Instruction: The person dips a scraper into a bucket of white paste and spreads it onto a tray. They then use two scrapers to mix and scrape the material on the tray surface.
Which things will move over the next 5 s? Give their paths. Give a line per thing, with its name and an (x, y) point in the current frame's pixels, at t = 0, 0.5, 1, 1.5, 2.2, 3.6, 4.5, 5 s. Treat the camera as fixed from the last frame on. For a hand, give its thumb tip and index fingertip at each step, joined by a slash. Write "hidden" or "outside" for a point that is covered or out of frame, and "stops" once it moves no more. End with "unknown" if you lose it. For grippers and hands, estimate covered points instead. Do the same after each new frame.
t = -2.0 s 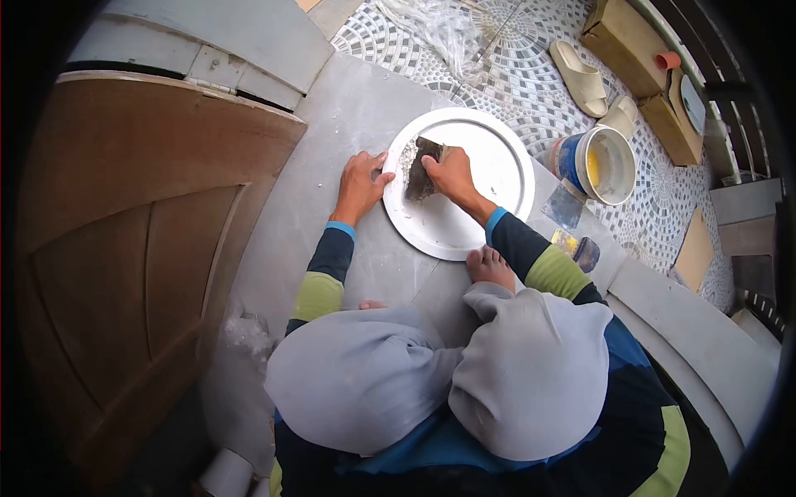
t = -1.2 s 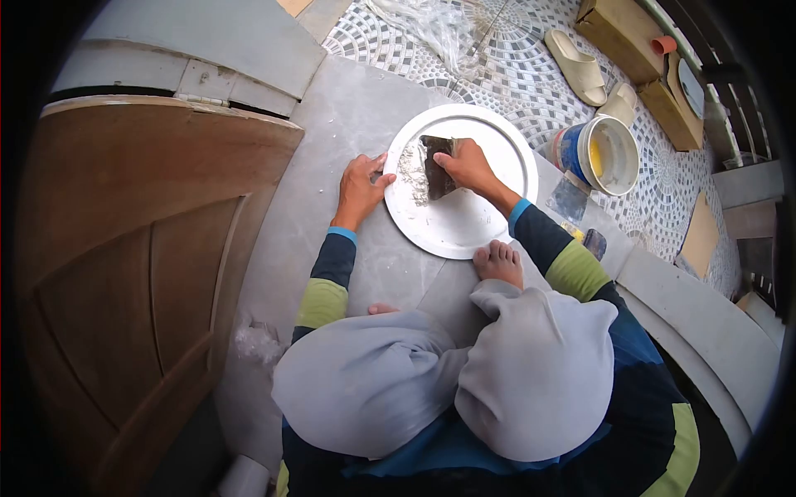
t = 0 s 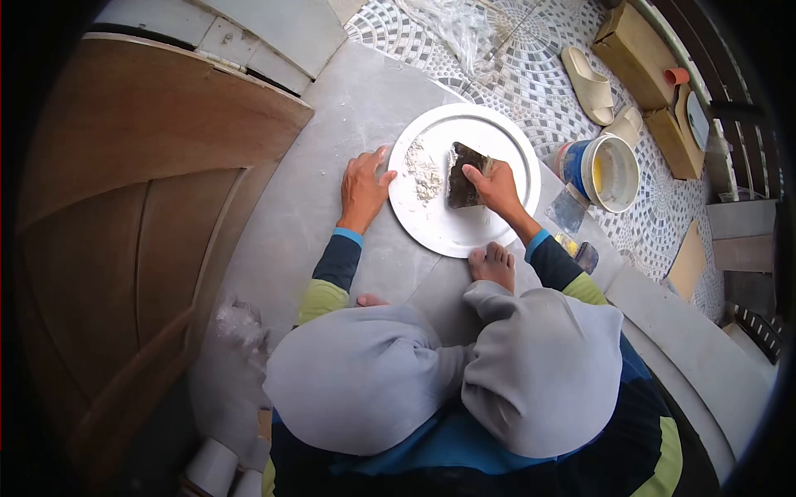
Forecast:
round white tray: (464, 180) (463, 180) (446, 177) stops
large wooden-handled scraper: (469, 175) (502, 165) (442, 200) (421, 202) (415, 203) (409, 232) (428, 201) (439, 201)
small metal scraper: (568, 209) (568, 209) (568, 209) (568, 209) (567, 212) (476, 168) (464, 209) (479, 210)
left hand: (392, 170)/(383, 146) (421, 220)/(390, 199) (437, 207)/(438, 196) (411, 206)/(407, 197) (403, 207)/(403, 200) (395, 231)/(397, 230) (412, 201)/(414, 195) (420, 198)/(421, 191)
right hand: (466, 167)/(475, 177) (506, 159)/(502, 158) (463, 202)/(462, 212) (567, 240)/(589, 228) (569, 214)/(576, 206) (486, 171)/(491, 166) (478, 201)/(472, 205) (489, 201)/(485, 200)

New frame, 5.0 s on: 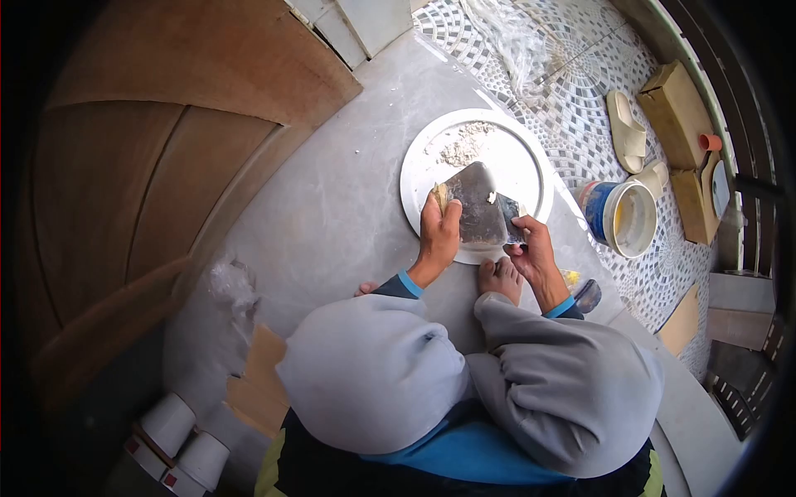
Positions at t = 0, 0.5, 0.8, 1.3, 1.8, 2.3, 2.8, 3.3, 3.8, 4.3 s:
round white tray: (476, 185) (476, 185) (476, 185) (477, 186) (477, 188) (463, 202) (462, 201) (462, 201) (462, 201) (464, 174)
large wooden-handled scraper: (470, 204) (437, 218) (462, 225) (528, 196) (526, 126) (521, 134) (447, 211) (436, 206) (454, 177) (467, 194)
small metal scraper: (510, 220) (520, 209) (563, 269) (572, 265) stops
left hand: (453, 196)/(455, 190) (425, 212)/(426, 203) (445, 225)/(450, 217) (443, 219)/(412, 197) (425, 216)/(396, 185) (410, 157)/(408, 138) (379, 176)/(380, 166) (392, 191)/(386, 181) (391, 189)/(385, 180) (413, 201)/(395, 216)
right hand: (516, 216)/(512, 215) (529, 217)/(527, 208) (561, 260)/(567, 251) (549, 204)/(545, 197) (528, 103)/(532, 112) (516, 118)/(519, 121) (434, 226)/(437, 213) (416, 216)/(419, 205) (436, 178)/(440, 170) (458, 204)/(460, 195)

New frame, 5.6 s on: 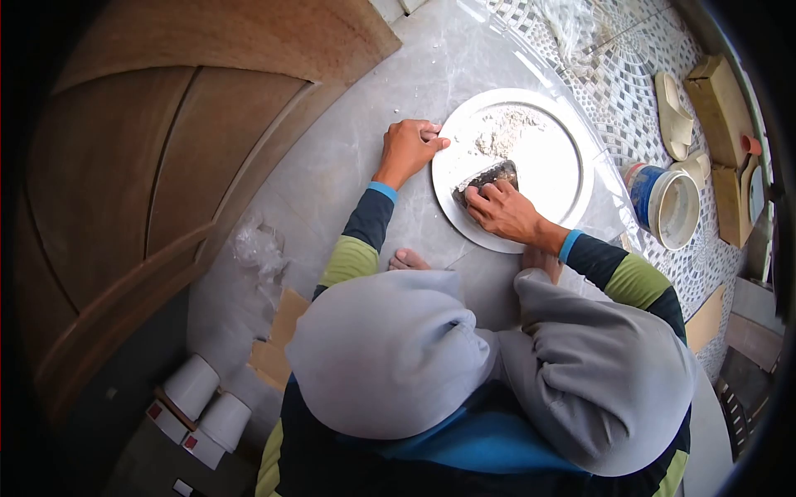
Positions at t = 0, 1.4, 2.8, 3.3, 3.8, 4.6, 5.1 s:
large wooden-handled scraper: (488, 183) (526, 177) (542, 159) (516, 140) (555, 160) (541, 108) (519, 139)
right hand: (484, 212)/(477, 203) (525, 171)/(527, 194) (542, 152)/(549, 146) (511, 124)/(521, 131) (566, 147)/(563, 149) (538, 97)/(544, 98) (519, 125)/(532, 132)

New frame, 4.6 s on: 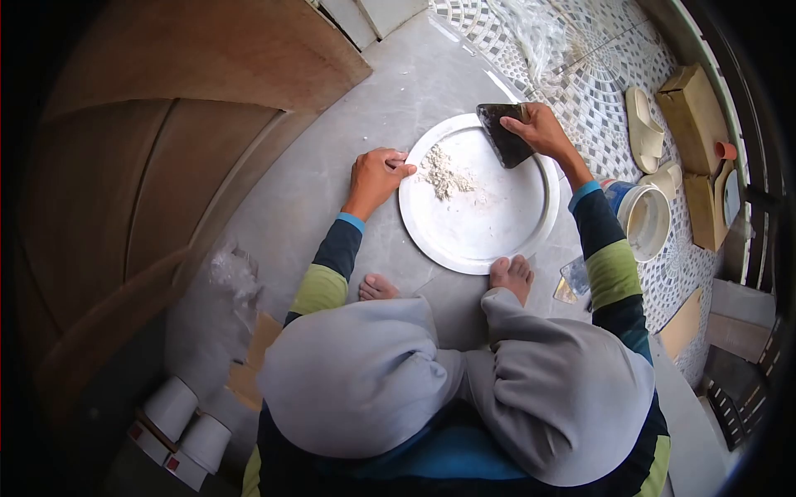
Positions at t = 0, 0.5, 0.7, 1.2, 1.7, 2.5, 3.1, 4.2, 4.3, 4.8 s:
large wooden-handled scraper: (506, 133) (484, 165) (497, 162) (482, 175) (463, 172) (467, 172) (459, 179) (448, 194) stops
right hand: (503, 122)/(510, 122) (484, 150)/(497, 156) (494, 146)/(504, 156) (486, 172)/(496, 175) (444, 185)/(452, 179) (467, 156)/(477, 158) (455, 166)/(467, 164) (442, 186)/(450, 178) (445, 195)/(451, 185) (438, 211)/(444, 204)

